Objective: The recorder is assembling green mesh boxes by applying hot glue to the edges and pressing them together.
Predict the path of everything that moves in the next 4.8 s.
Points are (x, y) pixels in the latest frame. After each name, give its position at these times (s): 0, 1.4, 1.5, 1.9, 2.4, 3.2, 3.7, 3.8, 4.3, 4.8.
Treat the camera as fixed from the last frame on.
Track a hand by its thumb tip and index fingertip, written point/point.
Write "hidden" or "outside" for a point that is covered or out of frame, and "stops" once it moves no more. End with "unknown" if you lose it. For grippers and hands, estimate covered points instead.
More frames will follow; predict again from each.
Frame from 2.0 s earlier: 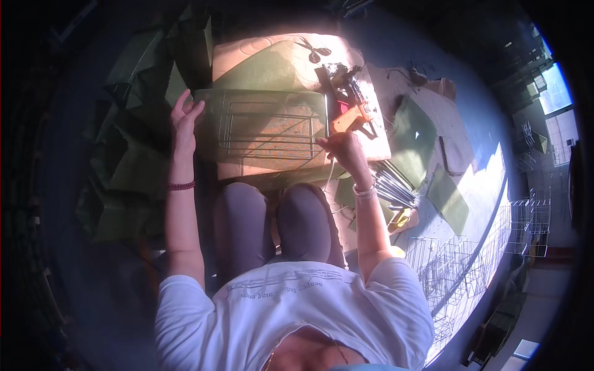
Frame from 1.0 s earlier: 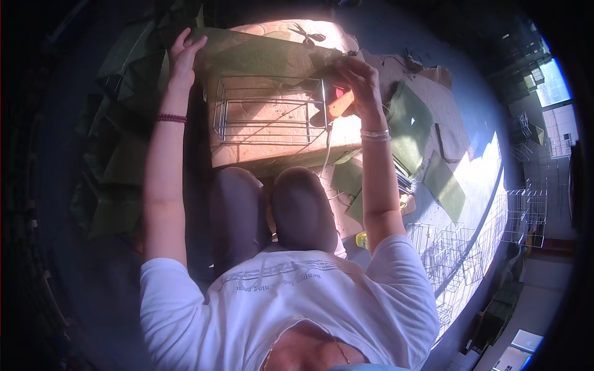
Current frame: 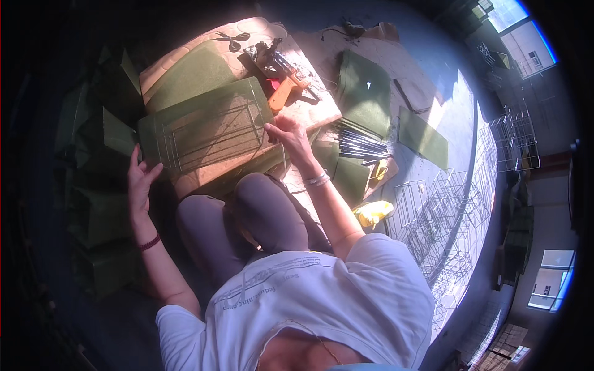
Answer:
long green mesh sheet: (206, 127) (205, 107) (204, 108) (209, 108) (207, 104) (204, 105) (205, 107) (205, 105) (202, 106) (202, 110)
left hand: (160, 164)/(141, 144) (150, 144)/(142, 132) (151, 142)/(143, 131) (159, 138)/(152, 128) (161, 140)/(155, 132) (162, 145)/(156, 137) (162, 149)/(153, 139) stops
right hand: (266, 127)/(269, 128) (262, 103)/(264, 107) (263, 101)/(264, 106) (271, 103)/(271, 108) (272, 109)/(273, 110) (272, 110)/(270, 109) (270, 113)/(271, 107) (270, 111)/(271, 105) (263, 115)/(254, 106) (252, 120)/(235, 109)

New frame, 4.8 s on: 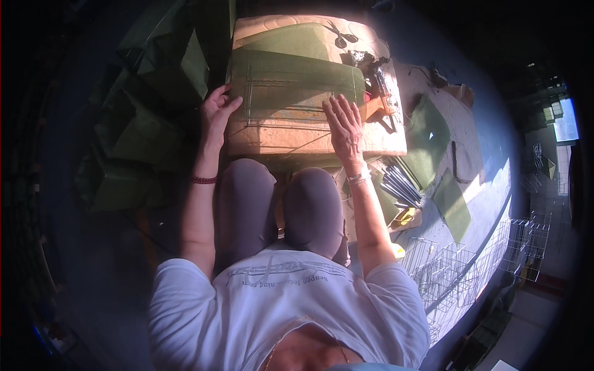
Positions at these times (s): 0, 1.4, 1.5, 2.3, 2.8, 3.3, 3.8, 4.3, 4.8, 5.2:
long green mesh sheet: (295, 85) (293, 101) (293, 98) (295, 89) (296, 86) stops
left hand: (237, 96)/(229, 84) (269, 16)/(266, 14) (269, 23)/(266, 20) (261, 75)/(268, 57) (255, 121)/(259, 97) (265, 112)/(268, 89) (262, 111)/(262, 86) (263, 115)/(267, 89) (275, 116)/(280, 88) (274, 114)/(279, 88)
right hand: (336, 119)/(327, 101) (331, 145)/(327, 135) (331, 143)/(328, 133) (327, 127)/(326, 106) (326, 123)/(326, 104) (324, 120)/(326, 101) (346, 125)/(349, 109) (345, 125)/(348, 108) (371, 124)/(363, 118) (358, 120)/(355, 117)

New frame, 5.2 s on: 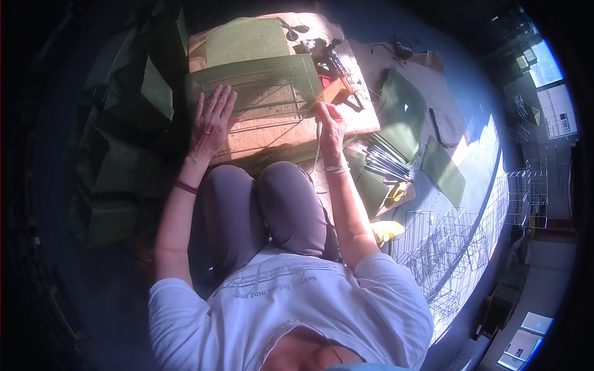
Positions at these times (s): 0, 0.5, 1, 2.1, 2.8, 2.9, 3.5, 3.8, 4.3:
left hand: (236, 118)/(234, 92) (235, 117)/(234, 92) (165, 120)/(165, 111) (216, 104)/(209, 80) (228, 116)/(224, 87) (229, 116)/(224, 87) (228, 118)/(221, 90) (248, 113)/(245, 81) (248, 109)/(248, 83)
right hand: (320, 105)/(317, 103) (319, 107)/(326, 94) (284, 119)/(286, 93) unknown

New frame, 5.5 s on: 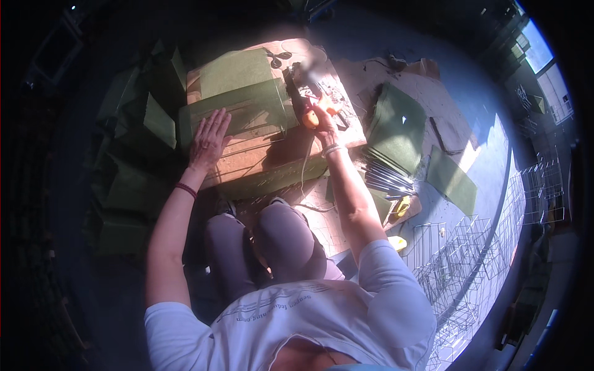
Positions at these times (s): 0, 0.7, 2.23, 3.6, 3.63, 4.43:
long green mesh sheet: (234, 111) (229, 117) (224, 103) stops
orange hot glue gun: (317, 102) (365, 120) (235, 155) (232, 155) (231, 155) (239, 153)
left hand: (229, 137)/(229, 114) (222, 136)/(220, 115) (220, 108)/(218, 108) (216, 109)/(216, 109) unknown
right hand: (314, 102)/(312, 101) (350, 131)/(345, 119) (239, 174)/(237, 166) (235, 173)/(235, 165) (235, 174)/(234, 165) (242, 171)/(241, 164)

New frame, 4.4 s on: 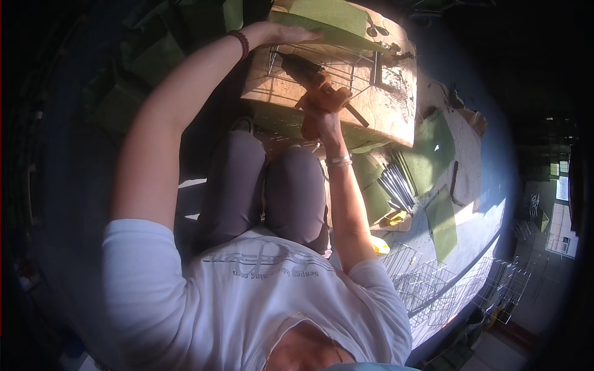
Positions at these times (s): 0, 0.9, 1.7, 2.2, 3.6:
long green mesh sheet: (326, 32) hidden (326, 33) (367, 62) (324, 32)
orange hot glue gun: (318, 85) (329, 93) (341, 98) (367, 117) (350, 102)
right hand: (304, 103)/(307, 96) (316, 109)/(319, 102) (325, 115)/(331, 104) (351, 129)/(355, 125) (334, 119)/(338, 111)

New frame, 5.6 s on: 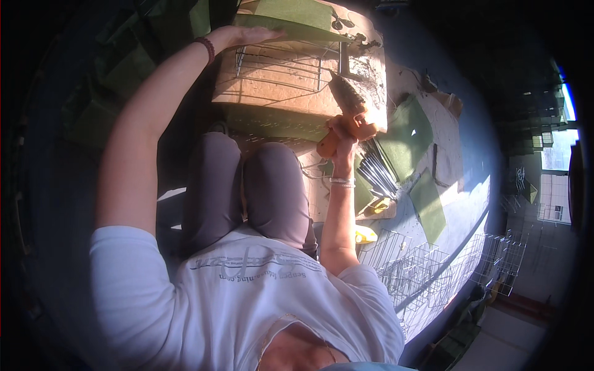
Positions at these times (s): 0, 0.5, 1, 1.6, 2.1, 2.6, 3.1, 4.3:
orange hot glue gun: (353, 111) (359, 115) (361, 117) (354, 113) (347, 109) (337, 105) (326, 101) (313, 95)
right hand: (334, 123)/(338, 117) (340, 126)/(345, 119) (342, 126)/(347, 119) (334, 125)/(339, 118) (327, 124)/(333, 116) (319, 121)/(326, 111) (310, 118)/(314, 108) (299, 113)/(298, 113)

